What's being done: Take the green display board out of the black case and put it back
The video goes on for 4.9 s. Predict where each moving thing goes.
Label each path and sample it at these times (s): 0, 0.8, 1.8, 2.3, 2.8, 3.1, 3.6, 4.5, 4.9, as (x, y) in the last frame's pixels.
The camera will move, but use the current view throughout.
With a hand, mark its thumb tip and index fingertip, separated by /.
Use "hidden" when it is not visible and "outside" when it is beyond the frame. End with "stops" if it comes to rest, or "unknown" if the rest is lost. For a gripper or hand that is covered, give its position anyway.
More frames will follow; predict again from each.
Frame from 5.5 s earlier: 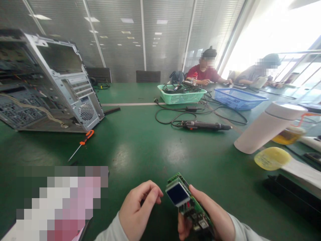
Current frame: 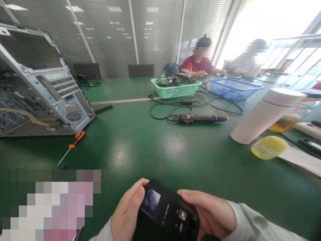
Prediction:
green circuit board with display: (161, 208) (157, 218) (173, 194) (174, 194) (172, 196) (172, 198) (171, 201) stops
black plastic case: (168, 212) (161, 215) (176, 196) (177, 196) (178, 199) (178, 200) (177, 203) stops
left hand: (142, 183)/(153, 193) (143, 183)/(148, 196) (161, 209)/(161, 192) (159, 201)/(162, 190) (157, 202)/(159, 191) (155, 203)/(160, 190) (164, 215)/(166, 192) (163, 213)/(164, 189) (162, 211)/(163, 190)
right hand: (178, 191)/(177, 219) (180, 221)/(175, 216) (179, 206)/(176, 176) (177, 208)/(176, 183) (179, 209)/(176, 186) (182, 210)/(176, 188) (182, 214)/(174, 188) (181, 211)/(175, 187) (180, 210)/(175, 187)

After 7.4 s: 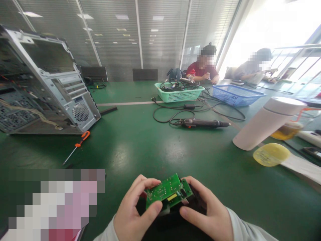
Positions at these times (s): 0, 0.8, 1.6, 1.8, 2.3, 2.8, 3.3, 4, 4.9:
green circuit board with display: (168, 194) (163, 190) (157, 187) (155, 189) (151, 191) (145, 192) (140, 193) (137, 193) (144, 197)
black plastic case: (178, 211) (179, 209) (180, 206) (182, 207) (181, 207) (180, 207) (181, 205) (178, 204) (181, 209)
left hand: (160, 199)/(162, 187) (153, 191)/(160, 180) (143, 188)/(147, 171) (142, 188)/(145, 167) (141, 189)/(148, 172) (131, 183)/(139, 175) (136, 176)/(150, 173) (140, 177)/(152, 176) (144, 180)/(158, 179)
right hand: (178, 209)/(178, 195) (179, 208)/(178, 193) (181, 207)/(180, 189) (181, 207)/(180, 189) (182, 208)/(179, 188) (182, 207)/(180, 188) (184, 204)/(181, 184) (184, 222)/(183, 188) (190, 226)/(176, 200)

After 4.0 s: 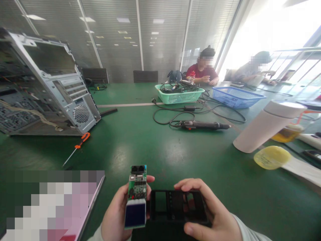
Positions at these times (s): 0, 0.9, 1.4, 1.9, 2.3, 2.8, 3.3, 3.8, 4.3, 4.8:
green circuit board with display: (137, 197) (144, 200) (145, 205) (149, 209) (159, 210) (164, 217) (170, 198) (172, 203) (176, 213) (177, 216)
black plastic case: (179, 208) (182, 214) (233, 204) (278, 196) (281, 196) stops
left hand: (140, 181)/(152, 178) (144, 183)/(158, 182) (141, 186)/(159, 185) (141, 189)/(160, 188) (149, 196)/(154, 190) (165, 210)/(165, 197) (163, 215)/(164, 192) (162, 217)/(167, 198) (164, 229)/(160, 194) (167, 231)/(163, 196)
right hand: (184, 227)/(183, 192) (190, 231)/(176, 204) unknown

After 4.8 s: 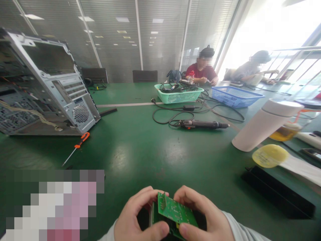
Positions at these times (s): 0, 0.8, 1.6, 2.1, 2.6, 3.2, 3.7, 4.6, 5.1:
green circuit board with display: (176, 214) (173, 215) (187, 210) (185, 210) (184, 209) (177, 206) (176, 208) (177, 208) (186, 207)
left hand: (166, 228)/(162, 195) (159, 220)/(160, 193) (156, 202)/(164, 191) (155, 200)/(162, 192) (154, 201)/(159, 191) (155, 202)/(161, 190) (155, 199)/(162, 189) (158, 195)/(167, 191) (149, 186)/(162, 196)
right hand: (177, 225)/(176, 213) (177, 214)/(176, 214) (186, 194)/(172, 200) (186, 190)/(174, 198) (185, 185)/(173, 195) (182, 198)/(177, 203) (183, 203)/(182, 206) (179, 200)/(177, 205) (184, 183)/(184, 226)

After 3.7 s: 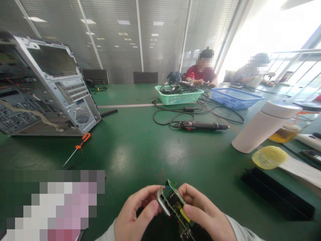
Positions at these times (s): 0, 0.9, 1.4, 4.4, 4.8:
green circuit board with display: (177, 209) (177, 209) (186, 208) (259, 179) (176, 195)
black plastic case: (276, 193) (276, 193) (276, 193) (259, 184) (179, 199)
left hand: (156, 200)/(162, 190) (158, 195)/(167, 192) (149, 186)/(162, 197) (149, 185)/(161, 194) (146, 186)/(159, 194)
right hand: (183, 203)/(182, 207) (179, 200)/(177, 206) (184, 183)/(184, 227) (257, 185)/(260, 176) (185, 211)/(175, 189)

